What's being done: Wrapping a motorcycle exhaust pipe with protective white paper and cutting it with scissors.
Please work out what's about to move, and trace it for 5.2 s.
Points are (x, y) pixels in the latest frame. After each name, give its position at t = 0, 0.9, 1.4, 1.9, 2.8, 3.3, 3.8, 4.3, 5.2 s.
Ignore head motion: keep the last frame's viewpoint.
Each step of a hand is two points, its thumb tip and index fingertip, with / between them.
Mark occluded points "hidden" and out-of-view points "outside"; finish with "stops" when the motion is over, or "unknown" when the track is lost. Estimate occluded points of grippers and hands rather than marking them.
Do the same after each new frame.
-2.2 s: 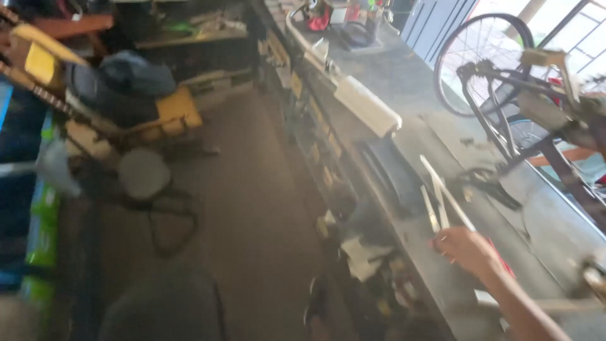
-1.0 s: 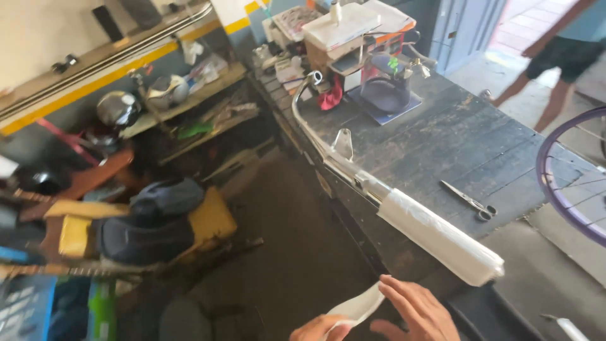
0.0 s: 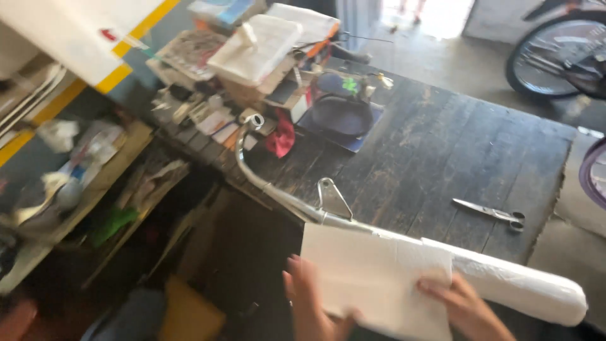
white protective paper sheet: (374, 279) (379, 231) (376, 242) (376, 249) (375, 242) (373, 243) (374, 243) (367, 272) (369, 279)
left hand: (364, 311)/(314, 267) (338, 224)/(334, 226) (337, 223)/(331, 237) (336, 226)/(333, 234) (335, 224)/(325, 237) (334, 222)/(321, 236) (333, 220)/(322, 234) (318, 260)/(321, 256) (314, 271)/(332, 275)
right hand: (421, 285)/(413, 282) (436, 224)/(438, 231) (416, 240)/(417, 247) (416, 244)/(431, 255) (416, 234)/(427, 243) (414, 233)/(422, 248) (417, 234)/(425, 244) (415, 316)/(412, 308) (462, 311)/(442, 312)

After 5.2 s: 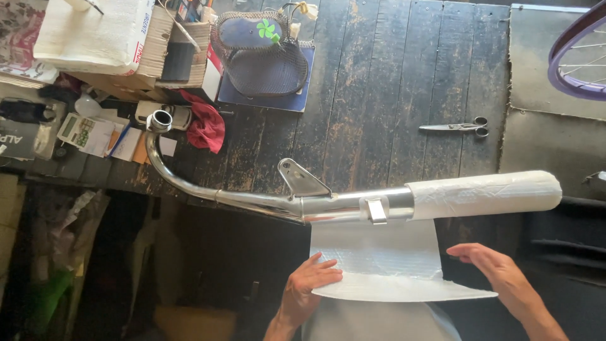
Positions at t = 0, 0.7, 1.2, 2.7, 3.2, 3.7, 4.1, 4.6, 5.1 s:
white protective paper sheet: (381, 263) (370, 240) (365, 231) (360, 216) (359, 216) (358, 211) (366, 205) (382, 210) (377, 202)
left hand: (320, 278)/(342, 277) (329, 258)/(328, 247) (319, 250)/(324, 244) (315, 221)/(317, 216) (314, 217)/(318, 213) (314, 208)/(316, 206) (317, 198)/(319, 197) (366, 218)/(353, 199) (374, 193)/(361, 195)
right hand: (473, 249)/(450, 253) (423, 226)/(427, 227) (414, 184)/(414, 174) (389, 192)/(380, 189) (350, 193)/(336, 185) (353, 202)/(334, 191) (355, 188)/(345, 193) (370, 188)/(353, 192) (366, 191)/(360, 199)

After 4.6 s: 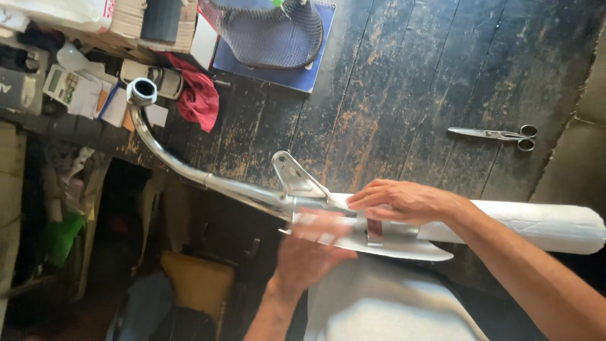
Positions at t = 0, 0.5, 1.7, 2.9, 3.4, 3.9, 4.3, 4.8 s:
white protective paper sheet: (374, 242) (371, 229) (372, 226) (373, 229) (377, 239) (370, 251) (363, 250) (362, 249)
metal scissors: (497, 135) (497, 135) (497, 135) (479, 144) (509, 130) (426, 306) (325, 266) (332, 273)
left hand: (354, 251)/(342, 229) (366, 225)/(353, 222) (366, 218)/(358, 215) (362, 225)/(343, 225) (368, 231)/(367, 221) (368, 241)/(364, 235) (362, 246)/(359, 239) (364, 243)/(334, 232)
right hand: (366, 214)/(347, 209) (363, 209)/(355, 216) (461, 161)/(469, 141) (496, 157)/(498, 158) (506, 152)/(520, 143) (425, 311)/(402, 301) (324, 270)/(307, 271) (321, 278)/(316, 257)

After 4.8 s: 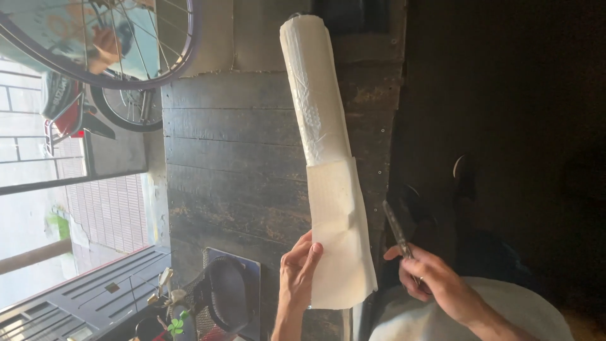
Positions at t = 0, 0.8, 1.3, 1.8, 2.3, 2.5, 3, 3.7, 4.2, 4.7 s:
metal scissors: (402, 243) (352, 200) (379, 206) (386, 267) (384, 279) (383, 275) (387, 276) (400, 266) (400, 258) (400, 264)
left hand: (318, 244)/(329, 262) (327, 234)/(338, 232) (324, 224)/(317, 255) (320, 228)/(312, 260) (324, 233)/(307, 265) (325, 235)/(307, 265) (327, 239)/(315, 267) (329, 240)/(334, 262) (327, 240)/(339, 247) (324, 237)/(321, 262)
right hand: (404, 261)/(385, 263) (356, 216)/(340, 191) (380, 236)/(363, 211) (382, 313)/(371, 288) (399, 311)/(389, 313) (400, 307)/(390, 312) (407, 300)/(392, 312) (410, 275)/(400, 301) (408, 259)/(409, 291) (413, 276)/(402, 298)

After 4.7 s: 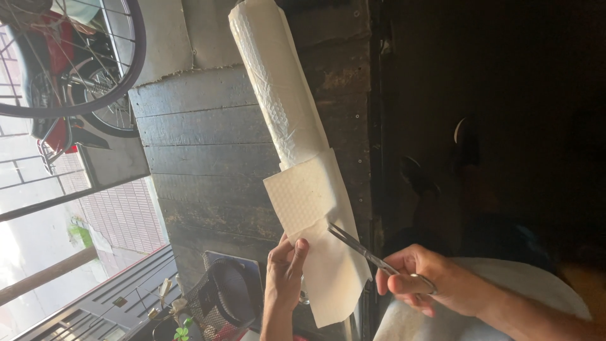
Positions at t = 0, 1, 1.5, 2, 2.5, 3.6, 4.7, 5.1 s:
metal scissors: (379, 262) (346, 252) (343, 244) (385, 260) (346, 182) (381, 233) (373, 268) (369, 271)
left hand: (303, 240)/(306, 264) (302, 240)/(300, 267) (303, 240)/(288, 266) (300, 235)/(293, 263) (302, 234)/(320, 232) (296, 235)/(311, 244) (306, 229)/(305, 256) (306, 232)/(308, 259)
right hand: (390, 277)/(386, 296) (360, 277)/(352, 285) (355, 267)/(350, 276) (395, 297)/(402, 290) (327, 207)/(338, 190) (373, 264)/(383, 258) (388, 293)/(380, 308) (389, 283)/(374, 307)

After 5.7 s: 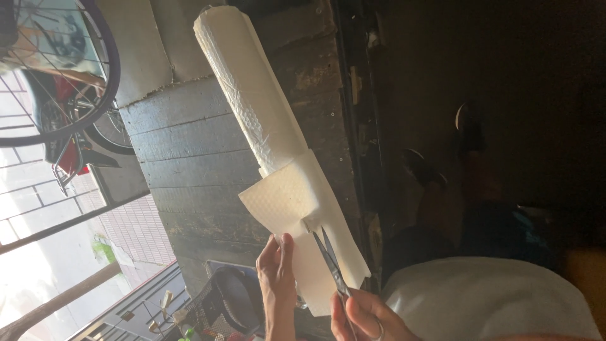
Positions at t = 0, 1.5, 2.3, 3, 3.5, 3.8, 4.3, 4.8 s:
white protective paper sheet: (305, 230) (308, 240) (306, 243) (310, 236) (309, 228) (312, 232) stops
metal scissors: (339, 279) (374, 166) (303, 192) (310, 258) (311, 253) (310, 253) stops
left hand: (285, 235)/(293, 259) (288, 234)/(298, 232) (284, 236)/(297, 239) (286, 231)/(299, 230) (287, 226)/(296, 221) (283, 231)/(293, 222) (281, 231)/(291, 224) (286, 225)/(298, 229)
right hand: (354, 290)/(332, 296) (375, 195)/(375, 177) (312, 187)/(293, 180) (294, 248)/(304, 238) (302, 248)/(331, 243) (303, 233)/(326, 237) (317, 252)/(325, 253) (311, 247)/(332, 241)

